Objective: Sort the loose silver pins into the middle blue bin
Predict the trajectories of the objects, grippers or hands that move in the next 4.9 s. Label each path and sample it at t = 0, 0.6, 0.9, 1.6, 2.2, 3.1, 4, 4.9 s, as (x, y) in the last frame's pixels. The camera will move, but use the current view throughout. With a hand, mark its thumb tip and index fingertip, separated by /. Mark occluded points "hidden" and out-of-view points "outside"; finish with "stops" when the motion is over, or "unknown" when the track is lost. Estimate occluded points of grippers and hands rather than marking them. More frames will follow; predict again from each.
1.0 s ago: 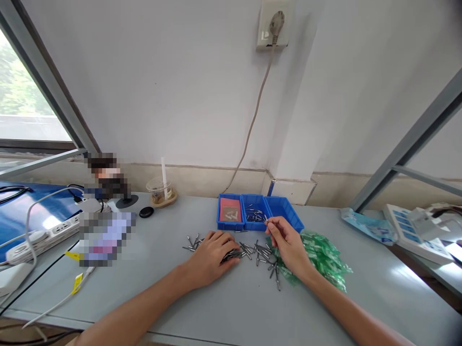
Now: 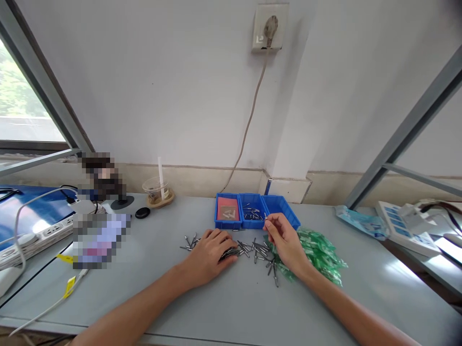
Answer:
pile of silver pins: (227, 250) (227, 250) (227, 250) (227, 250) (222, 252) (234, 253) (242, 254) (241, 253)
left hand: (236, 257)/(237, 250) (236, 255)/(236, 248) (235, 253)/(235, 248) (234, 251)/(235, 246) (222, 263)/(220, 238) (246, 280)/(237, 243) (254, 276)/(249, 242) (252, 274)/(248, 242)

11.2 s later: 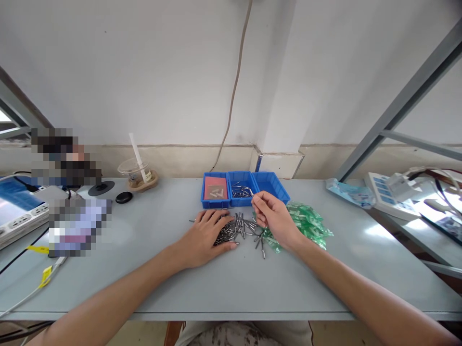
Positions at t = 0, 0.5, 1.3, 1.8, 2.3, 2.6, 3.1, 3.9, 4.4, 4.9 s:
right hand: (253, 195)/(256, 205) (247, 204)/(246, 201) (244, 218)/(242, 219) (249, 211)/(249, 212) (250, 215)/(244, 214) (252, 214)/(247, 213) (251, 212)/(246, 213) (256, 197)/(248, 196) (254, 197)/(255, 201) (250, 202)/(252, 205)

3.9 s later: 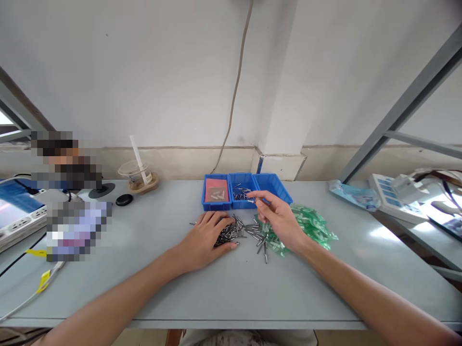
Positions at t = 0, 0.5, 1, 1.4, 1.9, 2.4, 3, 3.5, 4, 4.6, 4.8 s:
right hand: (257, 200)/(250, 199) (256, 200)/(256, 204) (251, 205)/(253, 208) (254, 202)/(253, 205) (253, 205)/(253, 208) (251, 204)/(252, 205) (251, 204)/(248, 211) (246, 211)/(253, 213) (253, 200)/(255, 212) (237, 231)/(239, 215) (240, 229)/(240, 220)

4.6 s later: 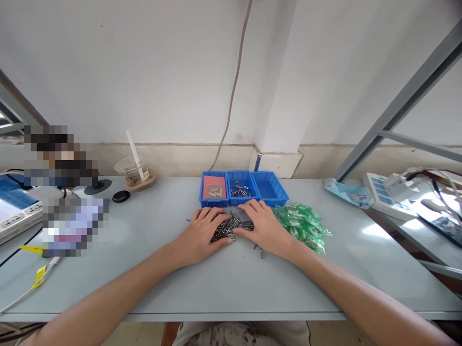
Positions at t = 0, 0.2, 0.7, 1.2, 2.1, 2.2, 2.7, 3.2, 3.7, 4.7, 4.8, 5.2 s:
silver pin: hidden hidden hidden hidden (254, 193) (253, 195) (252, 195) (250, 201) (245, 206) (243, 204) (244, 202) (249, 197)
right hand: (235, 228)/(236, 212) (238, 225)/(238, 217) (241, 219)/(243, 216) (251, 201)/(263, 218) (259, 193)/(267, 196) (256, 194)/(262, 194) (256, 194)/(258, 209) (248, 204)/(256, 208) (245, 209)/(246, 212) (250, 205)/(248, 207) (251, 204)/(247, 207) (253, 198)/(249, 207)

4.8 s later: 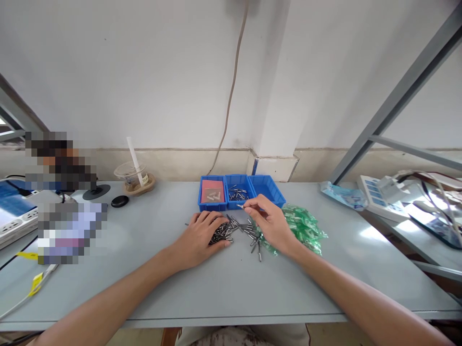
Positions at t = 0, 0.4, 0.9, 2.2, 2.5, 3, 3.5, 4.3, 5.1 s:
right hand: (248, 207)/(244, 210) (250, 202)/(246, 210) (245, 208)/(251, 211) (237, 226)/(237, 216) (241, 223)/(241, 225) (245, 215)/(239, 220) (246, 211)/(244, 214) (245, 210)/(243, 213) (247, 207)/(243, 210)

